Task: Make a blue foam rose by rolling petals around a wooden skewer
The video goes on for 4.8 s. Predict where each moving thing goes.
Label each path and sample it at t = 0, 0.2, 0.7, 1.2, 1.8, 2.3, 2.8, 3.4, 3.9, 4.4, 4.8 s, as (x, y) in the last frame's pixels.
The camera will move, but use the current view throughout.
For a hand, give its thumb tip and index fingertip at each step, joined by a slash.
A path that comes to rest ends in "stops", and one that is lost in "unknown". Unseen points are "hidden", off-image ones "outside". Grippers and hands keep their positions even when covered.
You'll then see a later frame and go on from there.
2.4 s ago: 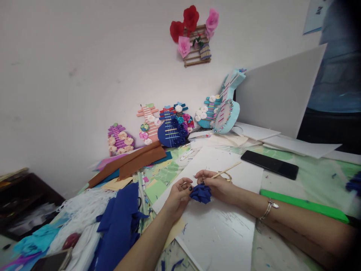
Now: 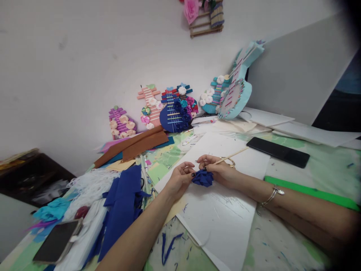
blue foam rose: (202, 178) (203, 178) (199, 173) (191, 167) (195, 172) (197, 174) (195, 173) (199, 175) (199, 176) (199, 174) (198, 172)
wooden skewer: (227, 158) (227, 158) (228, 159) (253, 131) (226, 156) stops
left hand: (197, 175)/(193, 166) (197, 174)/(193, 167) (200, 178)/(195, 161) (193, 171)/(187, 159) (195, 180)/(192, 162) (199, 181)/(197, 164) (198, 178)/(195, 163) (200, 182)/(199, 165) (201, 182)/(199, 165) (201, 177)/(196, 165) (194, 174)/(193, 163)
right hand: (206, 171)/(200, 162) (206, 171)/(200, 162) (202, 164)/(201, 163) (228, 135)/(228, 147) (207, 168)/(199, 162) (204, 168)/(198, 166) (207, 173)/(197, 166) (208, 168)/(198, 165) (208, 170)/(199, 171) (205, 170)/(201, 167) (205, 171)/(203, 166)

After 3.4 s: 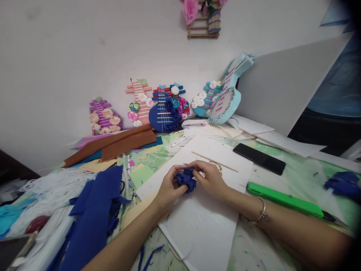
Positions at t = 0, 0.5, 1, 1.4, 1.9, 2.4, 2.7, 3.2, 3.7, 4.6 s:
left hand: (187, 187)/(187, 169) (187, 187)/(186, 169) (187, 182)/(184, 168) (181, 179)/(181, 166) (184, 174)/(180, 168) (186, 178)/(179, 170) (181, 179)/(185, 178) (183, 180)/(186, 180) (185, 182)/(187, 183) (185, 181)/(188, 183)

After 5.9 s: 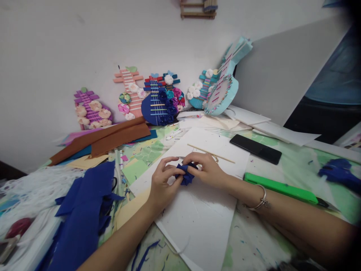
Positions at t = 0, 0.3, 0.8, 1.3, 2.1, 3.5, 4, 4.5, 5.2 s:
left hand: (181, 175)/(185, 175) (180, 174)/(184, 170) (180, 174)/(182, 171) (179, 172)/(182, 171) (179, 173)/(181, 167) (177, 169)/(179, 166) (179, 169)/(181, 166) (180, 170)/(183, 168) (178, 171)/(183, 170)

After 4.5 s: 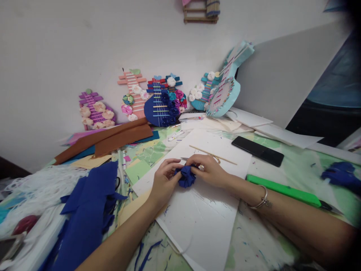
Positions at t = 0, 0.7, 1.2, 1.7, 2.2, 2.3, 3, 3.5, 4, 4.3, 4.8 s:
blue foam rose: (186, 177) (186, 177) (186, 177) (186, 177) (187, 178) (187, 179) (187, 182) (188, 186) (186, 183) (187, 181) (187, 179)
right hand: (193, 169)/(187, 170) (193, 171)/(187, 171) (193, 171)/(188, 170) (192, 169)/(186, 171) (192, 171)/(189, 172) (192, 171)/(189, 173) (192, 175)/(188, 175) (189, 179)/(188, 180) (190, 178)/(189, 178) (189, 175)/(189, 176) (191, 172)/(191, 175)

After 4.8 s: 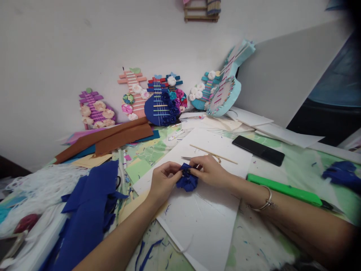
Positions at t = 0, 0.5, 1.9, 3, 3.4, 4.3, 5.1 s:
blue foam rose: (187, 178) (185, 181) (189, 173) (190, 175) (189, 176) (190, 174) (191, 172)
left hand: (183, 172)/(182, 169) (179, 173)/(181, 173) (181, 177)/(185, 164) (182, 176)/(188, 163) (180, 173)/(186, 164) (182, 172)/(182, 164) (184, 171)/(179, 160)
right hand: (191, 171)/(191, 174) (189, 170)/(187, 172) (190, 174)/(187, 167) (189, 176)/(187, 168) (189, 176)/(186, 169) (191, 174)/(189, 166) (194, 170)/(188, 161)

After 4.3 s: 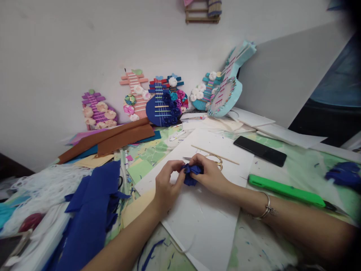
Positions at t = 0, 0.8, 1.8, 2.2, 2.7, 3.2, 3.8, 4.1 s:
left hand: (184, 173)/(184, 164) (186, 171)/(181, 160) (184, 172)/(187, 172) (184, 171)/(186, 168) (186, 171)/(183, 163) (190, 178)/(188, 163) (184, 176)/(185, 164) (182, 174)/(186, 162)
right hand: (193, 174)/(191, 167) (195, 170)/(189, 161) (196, 170)/(189, 170) (197, 169)/(192, 171) (196, 168)/(192, 159) (193, 168)/(189, 166) stops

